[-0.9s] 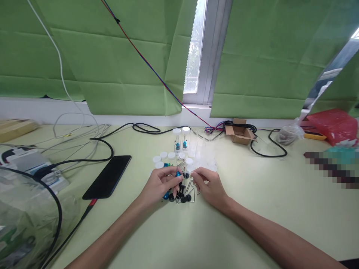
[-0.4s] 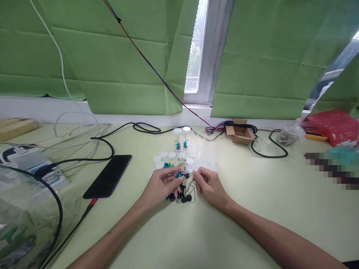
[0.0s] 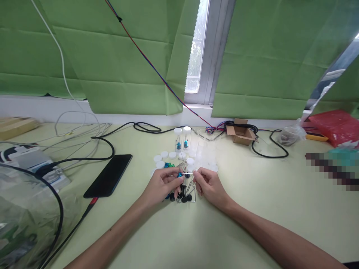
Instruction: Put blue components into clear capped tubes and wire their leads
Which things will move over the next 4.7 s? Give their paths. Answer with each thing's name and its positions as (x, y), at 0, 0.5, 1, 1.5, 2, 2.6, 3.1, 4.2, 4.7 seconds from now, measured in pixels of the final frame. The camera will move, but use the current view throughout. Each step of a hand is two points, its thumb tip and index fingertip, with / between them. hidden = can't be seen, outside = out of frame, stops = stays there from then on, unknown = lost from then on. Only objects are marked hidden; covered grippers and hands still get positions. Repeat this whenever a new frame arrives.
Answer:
blue component with wire leads: (180, 175) (178, 175) (177, 181) (179, 181) (174, 176) (171, 167) (173, 168) (175, 171) (175, 172)
thin bent metal hex key: (187, 173) (183, 172) (181, 170) (181, 168) (180, 166) stops
left hand: (187, 177)/(185, 176) (183, 176)/(183, 174) (183, 172)/(184, 181) (183, 173)/(184, 186) (180, 170)/(181, 175) (180, 166)/(177, 166) (181, 168)/(179, 168) (178, 164)/(171, 160) (179, 166)/(177, 168)
right hand: (193, 171)/(197, 184) (192, 180)/(187, 174) (192, 181)/(189, 183) (193, 183)/(193, 186) (195, 179)/(190, 176) (192, 176)/(194, 185) (192, 178)/(193, 182) (187, 182)/(182, 179) (187, 183)/(182, 179)

